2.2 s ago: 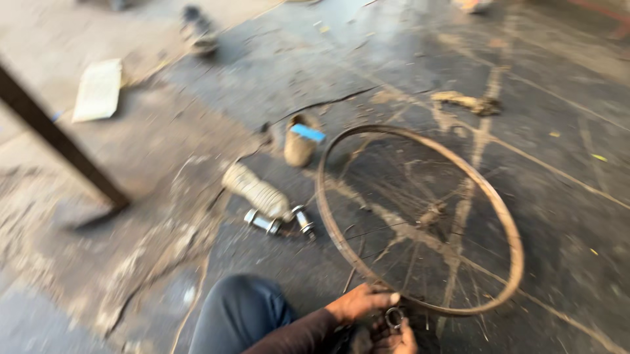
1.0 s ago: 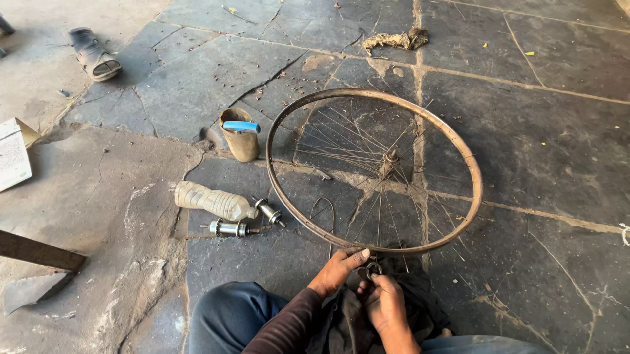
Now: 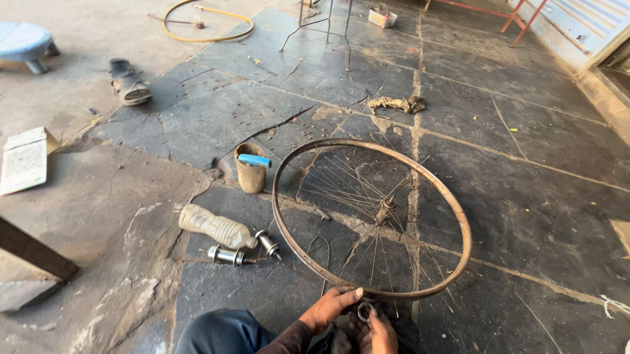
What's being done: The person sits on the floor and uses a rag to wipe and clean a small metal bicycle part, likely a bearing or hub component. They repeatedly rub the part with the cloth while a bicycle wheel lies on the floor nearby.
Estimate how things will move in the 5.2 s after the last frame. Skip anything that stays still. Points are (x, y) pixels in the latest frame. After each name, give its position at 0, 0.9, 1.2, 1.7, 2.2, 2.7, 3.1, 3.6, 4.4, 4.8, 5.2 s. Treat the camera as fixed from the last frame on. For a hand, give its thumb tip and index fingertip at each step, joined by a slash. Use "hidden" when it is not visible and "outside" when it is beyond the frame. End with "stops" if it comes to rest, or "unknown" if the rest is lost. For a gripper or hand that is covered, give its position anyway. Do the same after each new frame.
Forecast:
small metal ring (spoke key): (365, 312) (365, 314) (365, 313) (367, 316) (372, 312) (374, 316) (376, 320) (380, 320) (377, 308) (379, 314) (378, 316)
left hand: (362, 291)/(366, 295) (358, 286)/(365, 293) (355, 283)/(367, 296) (356, 284)/(367, 303) (359, 290)/(369, 299) (362, 309)/(370, 301) (362, 300)/(374, 302) (359, 296)/(374, 299) (371, 310)/(379, 294) (366, 305)/(374, 311) (364, 302)/(373, 297)
right hand: (374, 302)/(365, 293) (362, 306)/(363, 297) (364, 308)/(357, 304) (381, 301)/(355, 302) (362, 313)/(380, 308) (373, 326)/(380, 321) (394, 319)/(361, 317) (369, 316)/(384, 318) (374, 322)/(383, 308) (386, 314)/(369, 320) (367, 320)/(381, 314)

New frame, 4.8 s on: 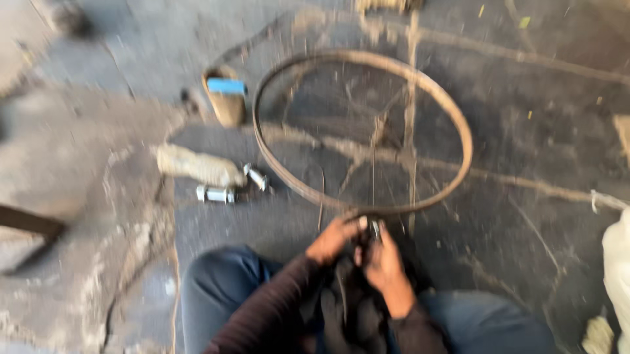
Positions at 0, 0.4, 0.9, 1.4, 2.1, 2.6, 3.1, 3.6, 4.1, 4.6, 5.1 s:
left hand: (362, 223)/(371, 227) (360, 221)/(369, 215) (362, 223)/(368, 216) (364, 218)/(374, 214) (362, 214)/(371, 207) (366, 225)/(369, 222) (364, 223)/(371, 225) stops
right hand: (382, 229)/(366, 235) (364, 236)/(378, 229) (369, 238)/(372, 231) (389, 221)/(363, 225) (365, 220)/(377, 222) (366, 227)/(370, 228) (371, 225)/(360, 232) (381, 220)/(365, 233) (367, 246)/(368, 224) (365, 244)/(380, 231) (388, 222)/(364, 236)

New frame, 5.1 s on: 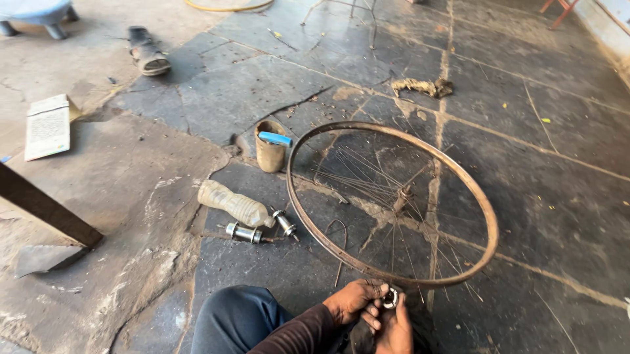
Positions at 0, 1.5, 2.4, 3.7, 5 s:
left hand: (384, 286)/(391, 294) (393, 294)/(400, 290) (387, 288)/(385, 299) (396, 309)/(399, 305) (391, 293)/(398, 295)
right hand: (404, 293)/(378, 304) (387, 309)/(389, 298) (405, 303)/(376, 307) (393, 324)/(396, 318) (384, 313)/(396, 305)

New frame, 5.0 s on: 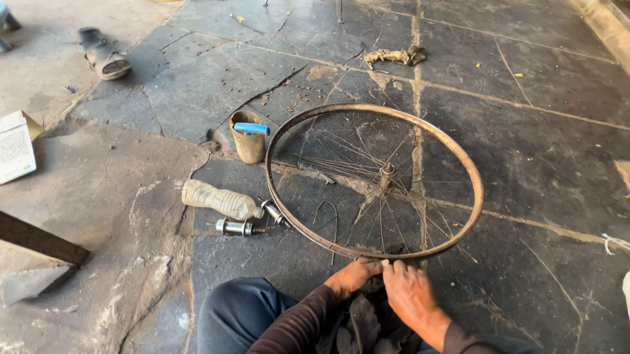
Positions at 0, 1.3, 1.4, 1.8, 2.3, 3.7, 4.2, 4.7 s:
rusty spoked bicycle wheel: (376, 181) (373, 178) (372, 178) (372, 179) (372, 179) (364, 174) (361, 179) (353, 184)
small metal ring (spoke key): hidden hidden hidden (385, 276) (381, 280) hidden (615, 279) (615, 279)
left hand: (387, 263)/(394, 264) (382, 262)/(387, 266) (380, 264)/(389, 262) (385, 265)/(391, 268) (376, 276)/(383, 274) (368, 263)/(377, 266) (363, 281)/(369, 281) (348, 298)/(351, 290)
right hand: (383, 282)/(393, 273) (389, 281)/(386, 273) (390, 281)/(388, 274) (377, 283)/(390, 277) (376, 282)/(389, 281) (381, 295)/(388, 312) outside (569, 321)/(554, 294)

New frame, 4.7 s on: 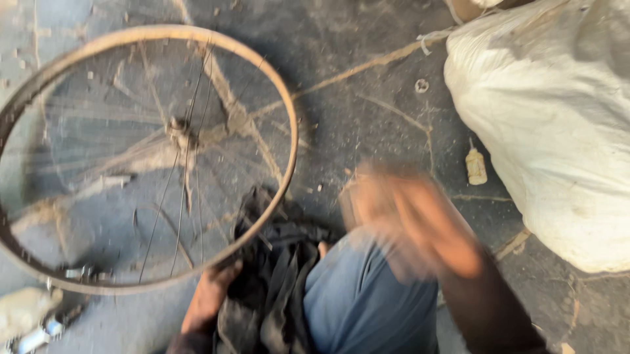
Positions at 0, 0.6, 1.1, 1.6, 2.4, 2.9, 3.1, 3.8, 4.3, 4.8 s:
rusty spoked bicycle wheel: (148, 155) hidden hidden hidden (122, 162) (126, 151) (124, 149) (133, 160) (156, 148) (150, 151)
small metal ring (spoke key): (421, 86) (419, 85) (398, 99) (364, 120) (242, 268) hidden hidden hidden (245, 233) (239, 235)
right hand: (362, 236)/(342, 206) (409, 94)/(415, 74) (367, 144)/(379, 134) (362, 110)/(358, 112) (241, 250)/(237, 251) unknown

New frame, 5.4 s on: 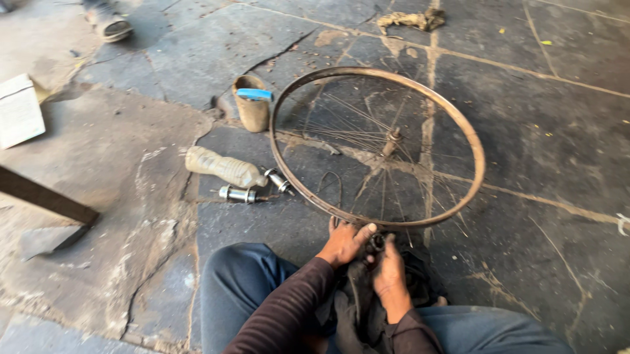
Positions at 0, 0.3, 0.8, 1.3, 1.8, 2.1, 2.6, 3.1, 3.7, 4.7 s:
rusty spoked bicycle wheel: (379, 147) (383, 146) (382, 146) (384, 148) (379, 154) (376, 152) (375, 151) (372, 149) (363, 136) (364, 152)
small metal ring (spoke key): (377, 242) (379, 238) (383, 246) (387, 252) (388, 264) (388, 262) (389, 256) (383, 255) (366, 293) (369, 253)
left hand: (373, 228)/(373, 224) (375, 221)/(371, 218) (379, 227)/(376, 225) (385, 242)/(385, 243) (389, 249)/(387, 252) (388, 246)/(389, 249) (386, 247)/(391, 247) (384, 240)/(389, 244) (366, 220)/(369, 221) (362, 217)/(374, 229)
right hand: (387, 233)/(372, 236) (378, 235)/(373, 233) (382, 247)/(376, 247) (388, 252)/(382, 252) (385, 265)/(387, 268) (404, 263)/(377, 261) (382, 255)/(393, 256) (392, 255)/(386, 258) (362, 292)/(374, 291) (373, 255)/(379, 245)

